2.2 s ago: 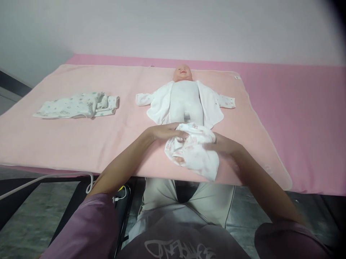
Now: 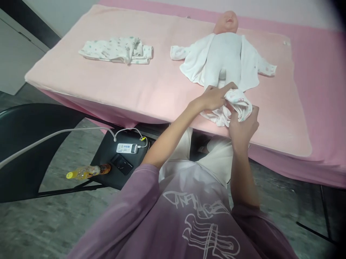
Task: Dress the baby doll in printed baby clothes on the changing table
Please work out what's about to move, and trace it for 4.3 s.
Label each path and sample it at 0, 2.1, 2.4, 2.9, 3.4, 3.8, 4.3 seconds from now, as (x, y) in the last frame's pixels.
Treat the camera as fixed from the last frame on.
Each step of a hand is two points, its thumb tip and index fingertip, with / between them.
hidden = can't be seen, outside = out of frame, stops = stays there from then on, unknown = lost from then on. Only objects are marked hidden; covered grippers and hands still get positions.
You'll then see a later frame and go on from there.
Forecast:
white floral baby pants: (231, 108) (225, 101) stops
black smartphone: (122, 164) (122, 164) (120, 163) (124, 168) (180, 146) (193, 144) (198, 146)
left hand: (222, 104)/(236, 97) (141, 161)/(132, 163) (129, 166)/(119, 175) (135, 168)/(123, 172) (187, 160)/(177, 152) (193, 151)/(192, 144) (194, 146)/(197, 144)
right hand: (237, 115)/(243, 107) (222, 149)/(225, 152) (206, 153)/(207, 151) (185, 156)/(184, 153) unknown

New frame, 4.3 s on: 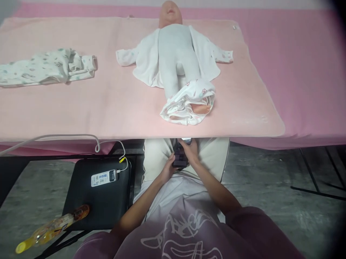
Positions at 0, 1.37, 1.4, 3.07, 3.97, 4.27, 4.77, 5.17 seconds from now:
black smartphone: (181, 153) (179, 152) (179, 152) (160, 148) (155, 144) stops
left hand: (176, 156)/(181, 151) (182, 164)/(179, 151) (182, 164)/(179, 151) (150, 154)/(147, 140) (165, 149)/(147, 141) (164, 151)/(145, 143) (147, 158)/(143, 155) (162, 80)/(160, 77)
right hand: (179, 138)/(183, 136) (182, 149)/(179, 141) (182, 149)/(179, 141) (169, 137)/(165, 136) (168, 143)/(166, 136) (171, 148)/(171, 139) (196, 155)/(193, 151) (265, 84)/(248, 92)

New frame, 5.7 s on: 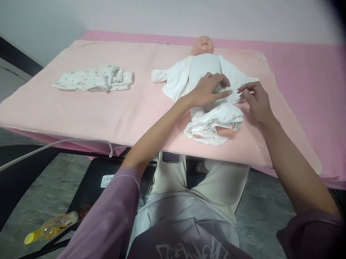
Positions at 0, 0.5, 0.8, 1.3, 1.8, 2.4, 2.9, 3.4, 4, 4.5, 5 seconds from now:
black smartphone: (171, 157) (171, 157) (171, 157) (171, 157) (171, 157) (172, 157) (170, 157) (171, 157) (167, 161) (116, 218) hidden
left hand: (234, 94)/(228, 90) (231, 103)/(220, 105) (228, 117)/(217, 118) (221, 120)/(217, 117) unknown
right hand: (245, 91)/(238, 89) (229, 100)/(229, 102) (228, 103)/(226, 109) (238, 108)/(240, 117) (193, 176)/(197, 182) (197, 175)/(201, 183) (196, 175)/(199, 183) (195, 176)/(199, 183) (194, 175)/(199, 183) (194, 176)/(199, 183) (202, 181)/(205, 189)

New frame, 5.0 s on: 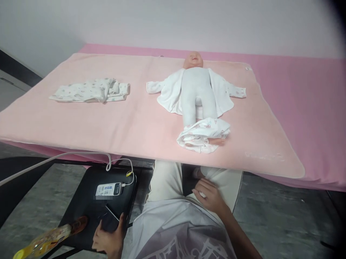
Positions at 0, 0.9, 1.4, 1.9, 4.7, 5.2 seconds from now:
white floral baby pants: (203, 133) (201, 130) (202, 124) (199, 119) (192, 107) (193, 107)
baby doll: (196, 88) (196, 88) (196, 88) (196, 88) (196, 78) (196, 79)
right hand: (196, 188)/(198, 196) (208, 117)/(213, 117) unknown

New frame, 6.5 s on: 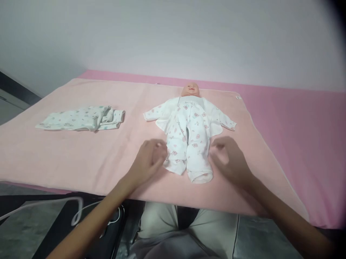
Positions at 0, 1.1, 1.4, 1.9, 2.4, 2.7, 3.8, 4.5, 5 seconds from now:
white floral baby pants: (188, 138) (190, 145) (191, 151) (186, 148) stops
left hand: (165, 153)/(167, 145) (192, 176)/(189, 174) (177, 184)/(178, 174) (173, 132)/(176, 132) (163, 122)/(163, 123) (158, 121)/(153, 126) (168, 132)/(170, 125) (172, 138)/(163, 143) (177, 100)/(171, 107)
right hand: (212, 151)/(212, 147) (211, 177)/(213, 177) (220, 192)/(218, 192) (207, 136)/(203, 138) (219, 129)/(217, 128) (218, 131)/(224, 136) (204, 142)/(204, 139) (208, 145)/(219, 149) (211, 98)/(212, 114)

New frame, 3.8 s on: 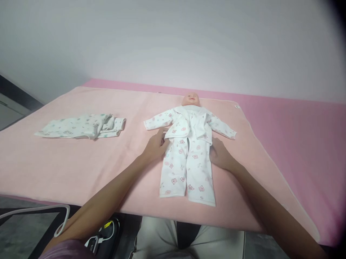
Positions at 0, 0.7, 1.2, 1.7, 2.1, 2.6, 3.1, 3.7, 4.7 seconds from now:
left hand: (169, 141)/(171, 133) (173, 147)/(164, 152) (179, 109)/(172, 116) (188, 109)/(189, 104) (190, 132)/(182, 131) (189, 121)/(190, 117) (194, 121)/(193, 119) (192, 121)/(192, 122) (196, 120)/(189, 124)
right hand: (206, 151)/(205, 147) (209, 154)/(221, 158) (211, 108)/(213, 123) (196, 111)/(197, 112) (192, 129)/(201, 133) (190, 140)/(195, 138) (211, 121)/(219, 129) (196, 120)/(197, 119) (192, 121)/(195, 121)

